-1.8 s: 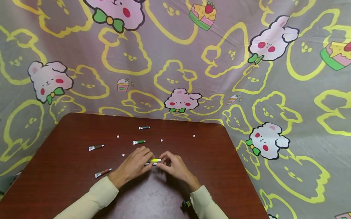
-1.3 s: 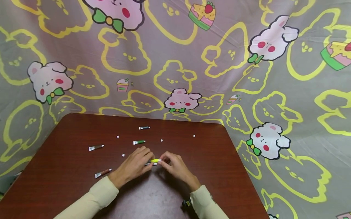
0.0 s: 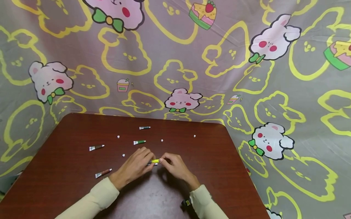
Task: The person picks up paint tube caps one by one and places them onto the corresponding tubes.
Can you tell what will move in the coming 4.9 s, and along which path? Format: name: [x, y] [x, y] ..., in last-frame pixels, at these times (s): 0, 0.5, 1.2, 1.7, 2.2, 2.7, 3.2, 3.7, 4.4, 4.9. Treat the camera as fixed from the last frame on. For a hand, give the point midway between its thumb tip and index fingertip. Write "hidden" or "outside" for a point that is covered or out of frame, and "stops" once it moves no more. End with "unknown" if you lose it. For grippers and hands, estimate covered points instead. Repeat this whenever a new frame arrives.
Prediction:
yellow paint tube: [155, 161] [155, 163] [154, 169] [152, 172] [150, 174] stops
small white cap: [160, 161] [160, 162] [158, 169] [156, 171] [154, 174] stops
left hand: [153, 162] [152, 164] [151, 169] [149, 172] [147, 175] [146, 175] [146, 175] [144, 174] [133, 170] [123, 170]
right hand: [160, 162] [159, 160] [162, 153] [163, 152] [163, 150] [163, 147] [164, 145] [165, 144] stops

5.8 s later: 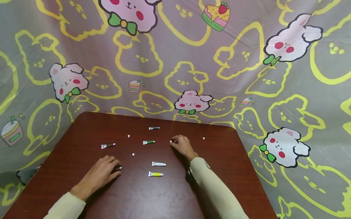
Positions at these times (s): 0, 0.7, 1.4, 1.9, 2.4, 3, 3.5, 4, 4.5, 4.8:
reddish-brown paint tube: [117, 169] [116, 169] [119, 169] [125, 167] [132, 165] [138, 163] [141, 162] [145, 162] [149, 163] [151, 164]
small white cap: [171, 141] [171, 142] [170, 142] [172, 145] [172, 148] [171, 153] [170, 156] [167, 159] [164, 163] [162, 164]
left hand: [120, 170] [116, 171] [117, 170] [123, 168] [129, 166] [136, 164] [140, 163] [143, 162] [146, 164] [148, 165]
right hand: [171, 142] [171, 143] [171, 144] [172, 147] [172, 150] [171, 154] [170, 157] [166, 161] [163, 165] [161, 166]

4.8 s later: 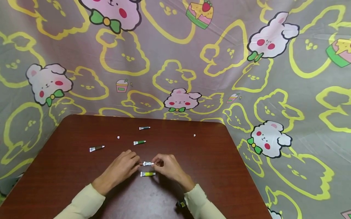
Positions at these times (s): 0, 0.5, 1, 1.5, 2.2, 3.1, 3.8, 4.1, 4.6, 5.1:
small white cap: [152, 164] [149, 166] [147, 166] [147, 166] [145, 165] [145, 163] [147, 163] [147, 163] [146, 164] hidden
right hand: [152, 165] [148, 167] [147, 167] [147, 167] [147, 166] [145, 167] [144, 165] [146, 165] stops

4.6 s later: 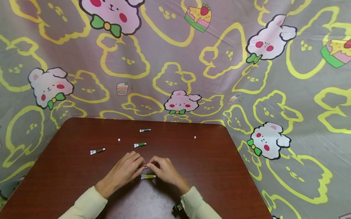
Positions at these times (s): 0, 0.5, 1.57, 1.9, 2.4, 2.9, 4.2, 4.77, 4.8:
reddish-brown paint tube: [144, 166] [145, 166] [135, 167] [132, 169] [128, 171] [126, 173] [123, 174] stops
small white cap: [146, 165] hidden [139, 166] [136, 168] [132, 171] stops
left hand: [143, 167] [144, 167] [134, 168] [131, 170] [127, 172] [125, 174] [114, 163] [107, 158] [106, 158]
right hand: [147, 166] [148, 167] [146, 165] [145, 165] [145, 165] [146, 162] [142, 157] stops

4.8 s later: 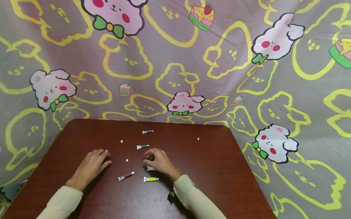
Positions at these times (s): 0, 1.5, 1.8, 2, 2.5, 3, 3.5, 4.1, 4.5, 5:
dark brown paint tube: [105, 151] [103, 152] [103, 151] [103, 152] [104, 151] [104, 152] [106, 152] [110, 152] [114, 153] [122, 155]
small white cap: [127, 160] [127, 160] [127, 160] [127, 160] [127, 160] [127, 161] [127, 160] [134, 161] [136, 161] [140, 162]
left hand: [109, 160] [102, 152] [101, 152] [102, 152] [101, 153] [101, 153] [103, 153] [108, 154] [112, 155] [120, 156]
right hand: [143, 159] [133, 161] [129, 161] [127, 161] [126, 162] [126, 163] [126, 162] [132, 163] [136, 162] [140, 163]

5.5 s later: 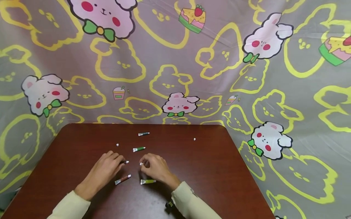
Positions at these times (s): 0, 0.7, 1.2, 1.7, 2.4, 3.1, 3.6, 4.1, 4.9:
dark brown paint tube: [124, 162] [130, 163] [134, 163] [137, 164] stops
left hand: [122, 163] [129, 164] [133, 163] [135, 165] [136, 165] [136, 165] [137, 164] stops

